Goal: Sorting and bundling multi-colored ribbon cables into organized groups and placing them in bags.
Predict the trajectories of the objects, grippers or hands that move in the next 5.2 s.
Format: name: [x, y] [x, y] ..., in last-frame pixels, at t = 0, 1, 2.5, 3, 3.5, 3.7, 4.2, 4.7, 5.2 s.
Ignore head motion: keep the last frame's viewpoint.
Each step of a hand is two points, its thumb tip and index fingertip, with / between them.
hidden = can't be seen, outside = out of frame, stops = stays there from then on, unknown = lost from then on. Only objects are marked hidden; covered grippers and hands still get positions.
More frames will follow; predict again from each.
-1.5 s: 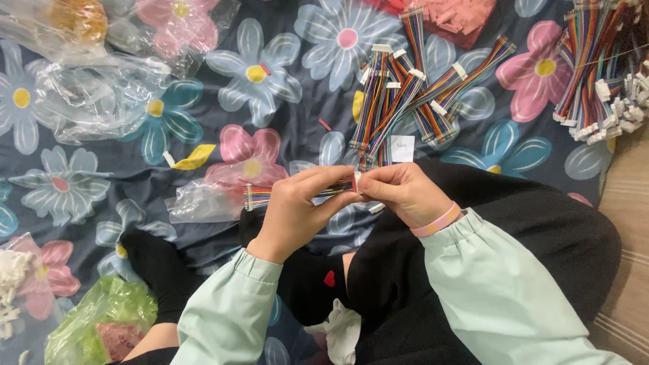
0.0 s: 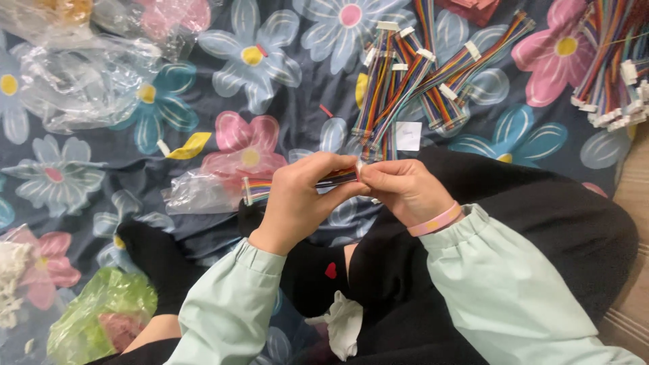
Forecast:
rainbow ribbon cable with white connector: [302, 185] [337, 193] [319, 187] [341, 195] [333, 213] [337, 209] [336, 176] [348, 167] [318, 161]
rainbow ribbon cable with white connector: [374, 79] [346, 113] [333, 181] [336, 185] [329, 177] [300, 156] [299, 128] [331, 158] [327, 165]
left hand: [366, 187]/[358, 159] [337, 105]/[347, 91] [360, 189]/[368, 172] [350, 188]/[363, 168] [361, 192]/[352, 165] [335, 161]/[322, 163] [315, 112]/[306, 112] [365, 156]/[373, 136] [360, 174]/[364, 147]
right hand: [364, 171]/[356, 173] [378, 173]/[375, 185] [375, 176]/[366, 178] [370, 173]/[365, 181] [362, 176]/[360, 178] [363, 177]/[364, 180] [381, 157]/[370, 152] [377, 146]/[375, 143] [372, 158]/[374, 124]

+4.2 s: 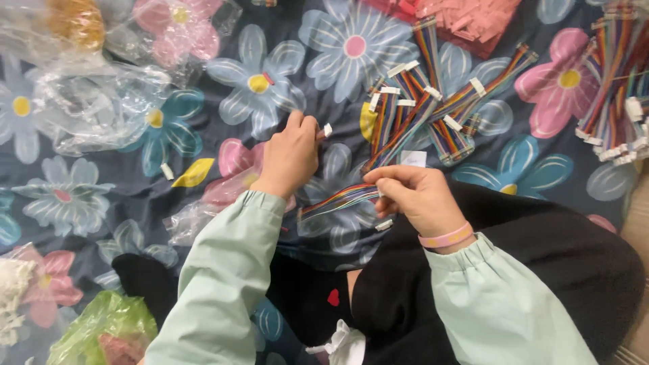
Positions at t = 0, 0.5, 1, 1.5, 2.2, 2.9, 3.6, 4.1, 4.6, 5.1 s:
rainbow ribbon cable with white connector: [338, 201] [346, 197] [316, 190] [325, 192] [309, 207] [327, 197] [324, 202] [330, 199] [300, 134] [263, 112]
rainbow ribbon cable with white connector: [302, 154] [333, 189] [329, 195] [326, 199] [338, 205] [329, 202] [326, 199] [329, 199] [298, 144] [331, 194]
left hand: [319, 137]/[310, 137] [365, 186]/[373, 167] [360, 202]/[364, 177] [358, 200]/[362, 178] [338, 204]/[353, 184] [361, 206]/[363, 181] [351, 199]/[353, 188] [363, 200]/[360, 186] [311, 153]/[315, 136] [340, 201]/[342, 191]
right hand: [382, 184]/[372, 178] [378, 174]/[377, 169] [372, 186]/[376, 152] [371, 187]/[366, 185] [369, 189]/[364, 197] [373, 186]/[368, 198] [371, 188]/[364, 194] [374, 191]/[366, 199] [418, 130]/[409, 132] [405, 116]/[408, 102]

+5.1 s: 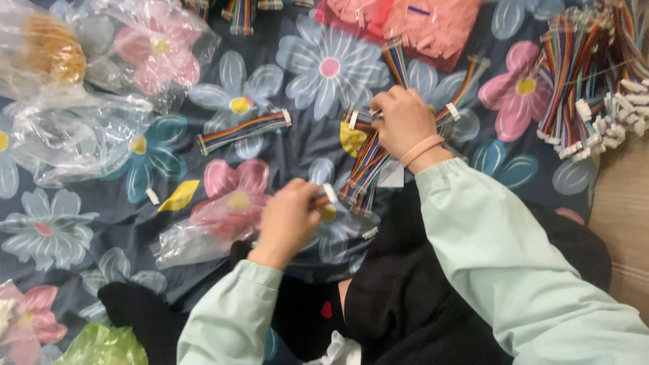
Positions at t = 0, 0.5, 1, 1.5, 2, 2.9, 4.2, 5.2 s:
rainbow ribbon cable with white connector: [309, 206] [329, 218] [313, 223] [302, 195] [325, 219] [295, 213] [291, 213] [298, 209]
rainbow ribbon cable with white connector: [365, 154] [384, 131] [376, 128] [349, 157] [312, 149] [277, 193] [278, 202] [291, 208]
left hand: [319, 211]/[320, 201] [345, 217]/[350, 204] [350, 223]/[355, 212] [323, 187]/[324, 178] [329, 197]/[352, 171] [326, 219]/[330, 188] [314, 212]/[326, 180] [328, 208]/[334, 190]
right hand: [374, 126]/[376, 113] [423, 87]/[411, 75] [430, 124]/[435, 109] [360, 165]/[357, 167] [359, 173]/[346, 174] [344, 210]/[341, 174] [341, 195]/[340, 203] [337, 202]/[335, 210]

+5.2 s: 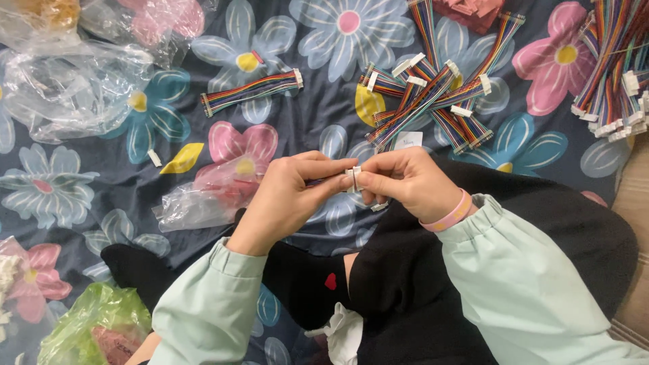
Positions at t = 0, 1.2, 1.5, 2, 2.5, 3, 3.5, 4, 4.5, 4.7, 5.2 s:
rainbow ribbon cable with white connector: [316, 184] [198, 153] [165, 192] [215, 168] [227, 168] [233, 171] [206, 146] [195, 143] [183, 156] [178, 160] [156, 139]
rainbow ribbon cable with white connector: [309, 182] [231, 95] stops
rainbow ribbon cable with white connector: [412, 105] [415, 114] [401, 110] [388, 103] [380, 113] [377, 112] [378, 113] [379, 113] [388, 200] [392, 195] [393, 192]
clear zip bag of small red pieces: [209, 196] [209, 196] [210, 200] [180, 196] [235, 187] [237, 204] [202, 176] [194, 167] [226, 179] [232, 176] [218, 186]
left hand: [349, 184]/[356, 165] [229, 167]/[212, 154] [185, 196]/[179, 197] [243, 148]/[237, 139] [255, 167]/[244, 162] [247, 171]/[244, 164] [241, 136]/[226, 132] [226, 122]/[214, 129] [188, 112]/[186, 107] [212, 119]/[205, 111] [183, 125]/[178, 141]
right hand: [357, 180]/[355, 188] [427, 90]/[435, 70] [435, 84]/[438, 67] [422, 86]/[417, 53] [400, 90]/[396, 82] [399, 90]/[394, 84] [398, 89]/[393, 83] [402, 76]/[397, 79] [324, 180]/[321, 176] [330, 172]/[337, 173] [336, 160]/[335, 160]

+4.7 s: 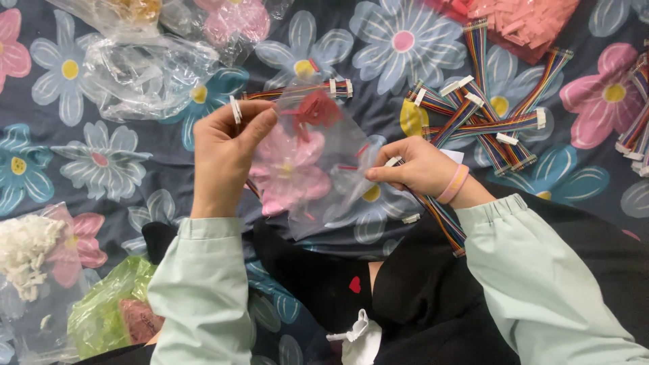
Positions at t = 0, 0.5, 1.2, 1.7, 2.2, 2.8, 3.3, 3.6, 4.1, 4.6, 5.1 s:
rainbow ribbon cable with white connector: [241, 147] [215, 127] [332, 206] [340, 193] [341, 186] [342, 190] [342, 190] [339, 189] [288, 159] [324, 185] [286, 159]
rainbow ribbon cable with white connector: [432, 206] [433, 204] [434, 211] [433, 214] [432, 219] [433, 214] [430, 212] [429, 214] [423, 219] [408, 232] [385, 254]
clear zip bag of small red pieces: [319, 160] [304, 171] [311, 164] [310, 165] [316, 160] [328, 161] [327, 162] [328, 162] [320, 160] [302, 153] [276, 153]
left hand: [278, 114]/[272, 106] [242, 117]/[234, 131] [368, 207]/[359, 185] [368, 193]/[362, 181] [369, 179]/[365, 174] [372, 195]/[375, 180] [369, 193]/[372, 184] [361, 197]/[350, 205] [293, 159]/[297, 133] [344, 185]/[347, 186] [294, 134]/[277, 104]
right hand: [369, 178]/[375, 180] [375, 168]/[374, 168] [377, 165]/[375, 161] [377, 189]/[376, 176] [373, 187]/[380, 186] [375, 183]/[376, 179] [370, 179]/[374, 181] [367, 181]/[371, 185] [372, 190]/[377, 194] [350, 211]/[349, 215] [315, 234]/[316, 238]

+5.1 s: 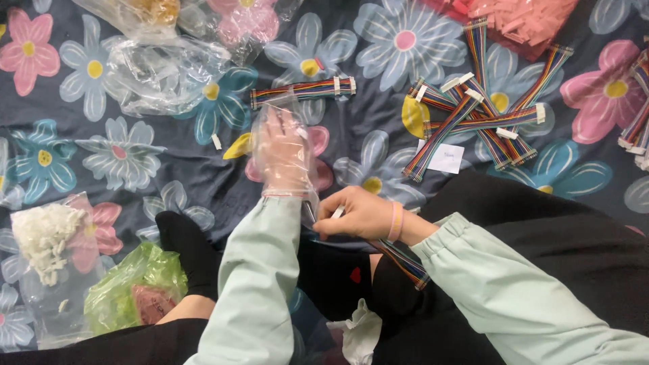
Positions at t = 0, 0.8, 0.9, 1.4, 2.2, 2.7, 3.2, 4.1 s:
rainbow ribbon cable with white connector: [294, 157] [113, 165] [91, 168] [189, 141] [324, 163] [304, 146] [314, 153] [389, 166]
rainbow ribbon cable with white connector: [387, 248] [379, 216] [377, 218] [388, 213] [413, 137] [412, 157] [391, 174] [416, 158]
clear zip bag of small red pieces: [284, 150] [87, 153] [107, 156] [193, 151] [220, 148] stops
left hand: [302, 132]/[286, 104] [128, 177]/[130, 169] [101, 172]/[87, 182] [204, 158]/[203, 168] [336, 168]/[325, 166] [322, 150]/[315, 150] [320, 162]/[319, 163] [376, 166]/[414, 136]
right hand: [319, 228]/[320, 232] [336, 180]/[337, 187] [332, 186]/[331, 189] [364, 183]/[370, 181] [447, 113]/[436, 106] [441, 126]/[431, 122] [405, 148]/[399, 146] [405, 137]/[396, 143]

